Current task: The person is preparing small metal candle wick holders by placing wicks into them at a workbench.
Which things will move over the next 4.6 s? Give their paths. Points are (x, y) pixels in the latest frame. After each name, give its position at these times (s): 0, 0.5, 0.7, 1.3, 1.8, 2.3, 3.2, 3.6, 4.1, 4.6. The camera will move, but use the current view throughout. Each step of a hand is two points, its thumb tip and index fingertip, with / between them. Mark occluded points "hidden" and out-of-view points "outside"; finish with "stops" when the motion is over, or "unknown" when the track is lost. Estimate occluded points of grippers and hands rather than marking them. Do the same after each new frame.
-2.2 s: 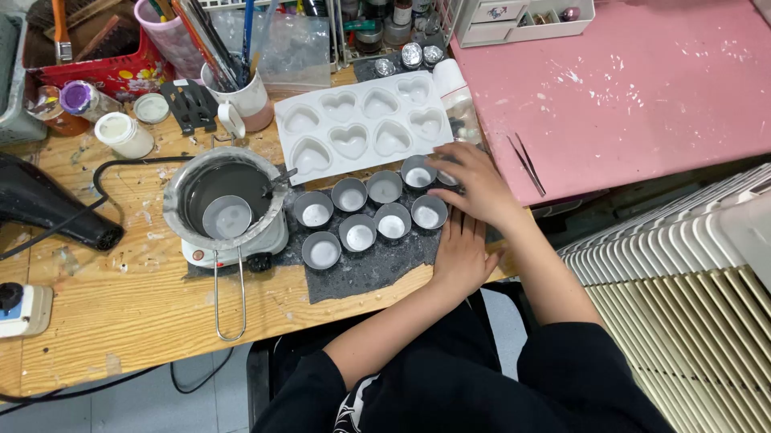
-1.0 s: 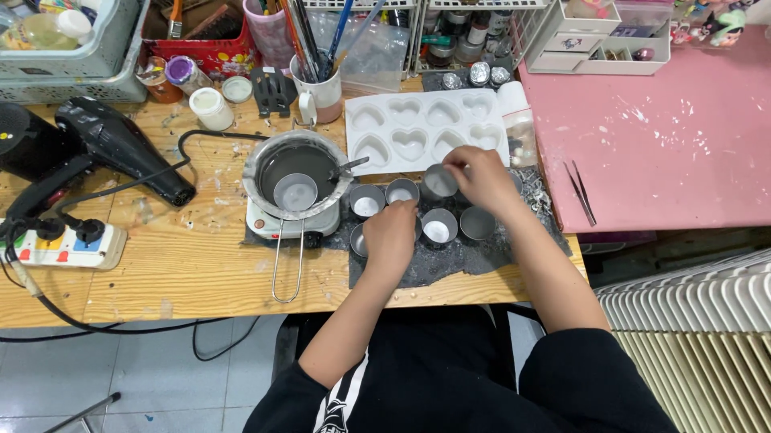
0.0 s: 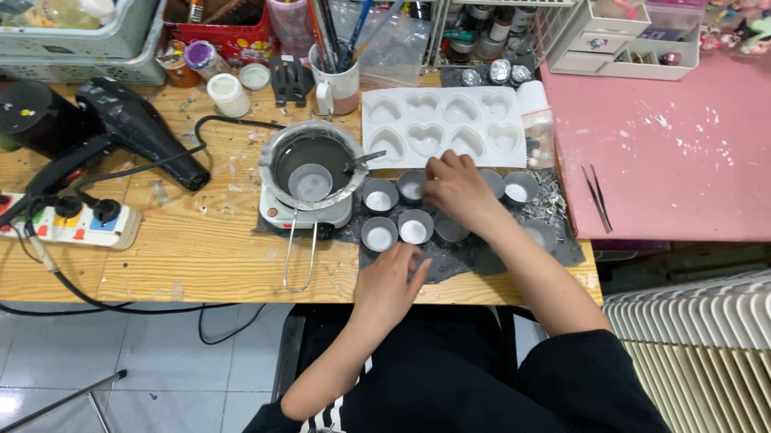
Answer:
small grey metal cup: (379, 196) (379, 196) (379, 196) (379, 196) (379, 196) (379, 196) (375, 195) (378, 187) (385, 179) (374, 187)
small grey metal cup: (413, 186) (442, 181) stops
small grey metal cup: (379, 235) (379, 235) (379, 235) (373, 233) (376, 227) (411, 178) hidden hidden hidden hidden
left hand: (428, 263)/(416, 255) (395, 265)/(383, 267) (393, 267)/(382, 270) (389, 270)/(381, 266) (379, 269)/(367, 255) (390, 255)/(368, 226) (389, 237)/(366, 215) (389, 236)/(366, 214) (391, 239)/(378, 201) (388, 232)/(377, 217)
right hand: (430, 201)/(428, 195) (398, 210)/(391, 197) (395, 204)/(392, 198) (388, 254)/(389, 244) (389, 244)/(390, 237) (412, 197)/(413, 190) (385, 215)/(383, 196) (385, 199)/(388, 196) (390, 192)/(393, 186) (377, 209)/(382, 194)

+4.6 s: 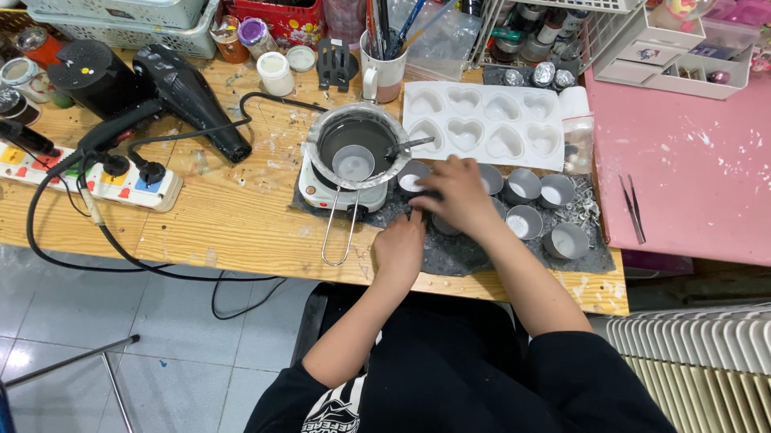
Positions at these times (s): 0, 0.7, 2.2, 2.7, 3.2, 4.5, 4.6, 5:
small grey metal cup: (445, 221) (445, 221) (440, 220) (411, 218) (420, 212) (413, 214) stops
small grey metal cup: hidden hidden (479, 222) (454, 222) (453, 217) (444, 218) stops
left hand: (420, 226)/(411, 209) (429, 222)/(423, 197) (454, 239)/(446, 196) (439, 248)/(439, 216) (432, 236)/(435, 224) (528, 220)/(536, 200) (534, 208)/(539, 188) (521, 200)/(524, 198)
right hand: (417, 200)/(423, 186) (444, 195)/(449, 193) (475, 237)/(490, 202) (467, 248)/(484, 216) (458, 241)/(460, 234) (567, 255)/(585, 244) (566, 256)/(579, 248) (566, 246)/(574, 240)

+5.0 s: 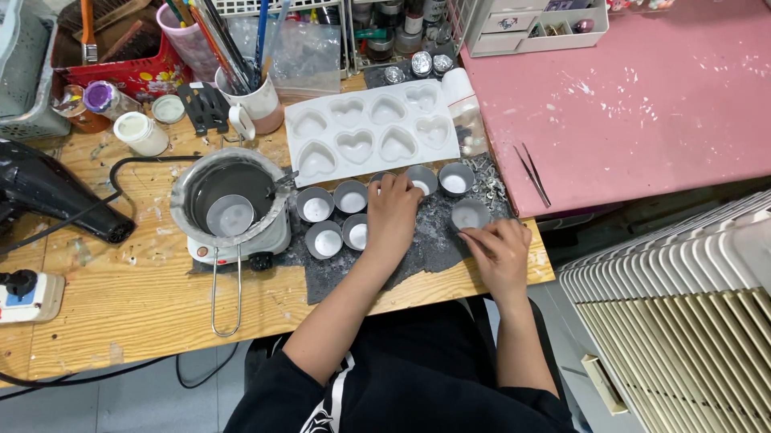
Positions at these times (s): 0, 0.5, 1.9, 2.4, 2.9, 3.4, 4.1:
small grey metal cup: (470, 216) (436, 213) hidden hidden hidden hidden hidden
left hand: (412, 203)/(415, 200) (428, 204)/(428, 185) (466, 189)/(454, 157) stops
right hand: (461, 238)/(466, 231) (460, 219)/(465, 208) (477, 171)/(481, 165) (478, 162)/(476, 157) (473, 162)/(479, 159) (485, 154)/(488, 156) (480, 164)/(487, 151)

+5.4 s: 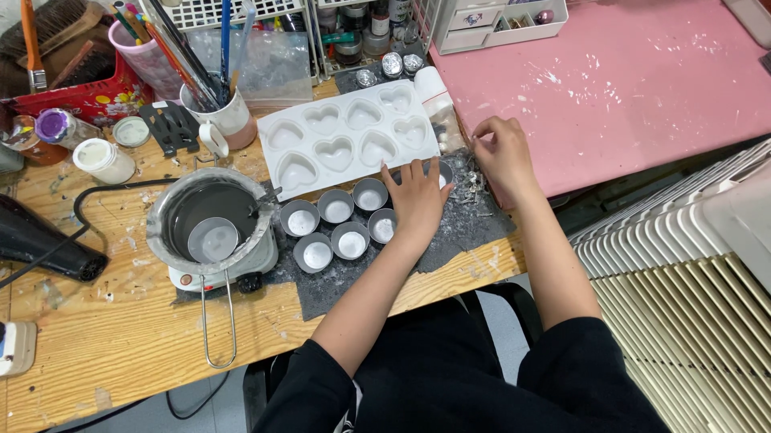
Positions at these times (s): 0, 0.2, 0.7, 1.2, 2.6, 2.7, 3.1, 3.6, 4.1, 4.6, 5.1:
small clear zip bag of beads: (445, 124) (445, 124) (445, 124) (445, 124) (446, 124) (449, 116) (428, 167) (423, 179) (414, 181) (422, 169) (422, 163)
left hand: (451, 188)/(432, 159) (451, 188)/(432, 159) (450, 189)/(433, 159) (450, 187)/(433, 158) (449, 178)/(437, 154) (446, 169)/(437, 148) (409, 140)/(428, 147) (412, 154)/(418, 163) (415, 158)/(413, 160) (444, 177)/(418, 141) (443, 182)/(424, 136)
right hand: (477, 143)/(481, 135) (479, 159)/(485, 154) (460, 194)/(461, 183) (469, 202)/(471, 191) (454, 112)/(460, 111) (464, 103)/(470, 102) (440, 174)/(446, 171) (436, 186)/(440, 181) (418, 165)/(404, 170) (442, 153)/(429, 161) (432, 146)/(424, 122)

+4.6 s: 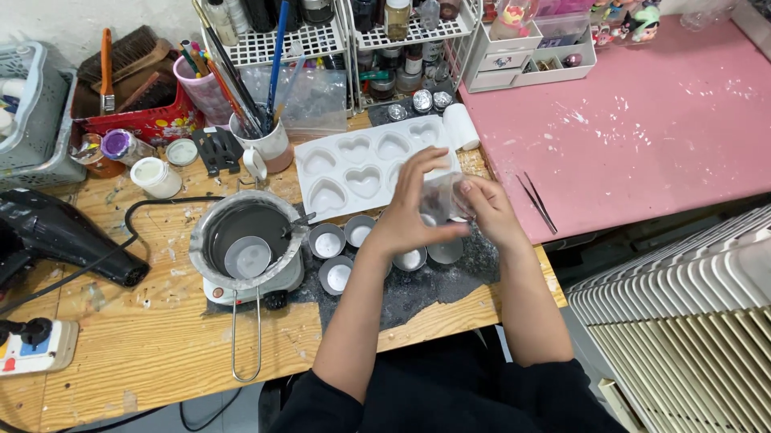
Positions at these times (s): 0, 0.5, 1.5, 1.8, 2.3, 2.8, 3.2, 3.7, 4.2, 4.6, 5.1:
small clear zip bag of beads: (443, 200) (442, 195) (428, 198) (431, 194) (482, 145) (486, 158) (489, 152) stops
left hand: (463, 209)/(440, 175) (463, 214)/(446, 170) (428, 180)/(427, 178) (427, 176)/(424, 175) (432, 175)/(429, 163) (428, 183)/(427, 173) (471, 222)/(471, 205) (496, 258)/(490, 243) (508, 275)/(495, 241) stops
right hand: (463, 185)/(450, 193) (452, 181)/(446, 158) (439, 183)/(439, 178) (441, 176)/(441, 176) (494, 121)/(495, 126) (505, 149)/(521, 136) (485, 185)/(488, 181) (496, 202)/(496, 197) (496, 214)/(499, 209) (495, 212)/(500, 201) (501, 204)/(506, 193)

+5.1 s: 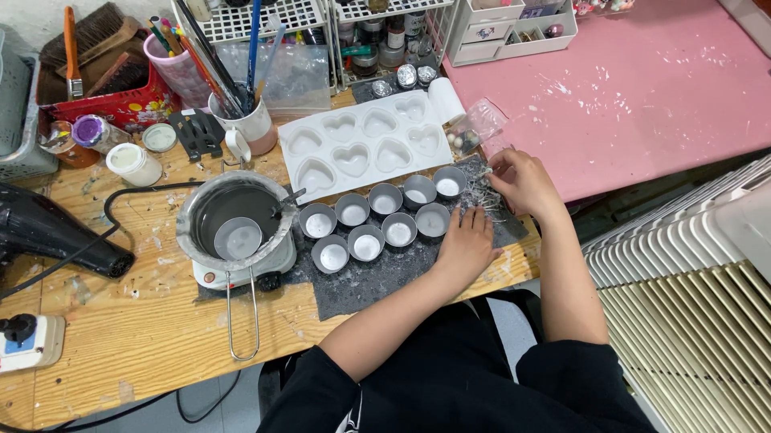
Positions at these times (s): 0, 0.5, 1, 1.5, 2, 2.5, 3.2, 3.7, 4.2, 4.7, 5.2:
small silvery metal wick pieces: hidden hidden hidden hidden (485, 192) (495, 192) (494, 201) (500, 192) (499, 194) (506, 206) (496, 197)
left hand: (499, 252)/(485, 216) (493, 224)/(482, 213) (489, 233)/(476, 228) (489, 237)/(472, 212) (494, 231)/(476, 206) (494, 190)/(487, 171) (477, 160)/(472, 165) (498, 178)/(500, 171) (501, 188)/(490, 186) (506, 191)/(496, 197) (493, 190)/(491, 203)
right hand: (488, 179)/(493, 168) (488, 184)/(486, 168) (452, 158)/(450, 149) (482, 170)/(485, 163) (483, 190)/(486, 175) (490, 205)/(498, 185) (500, 203)/(502, 200) (507, 198)/(509, 195) (502, 201)/(504, 198) (515, 207)/(509, 207) (508, 191)/(502, 188)

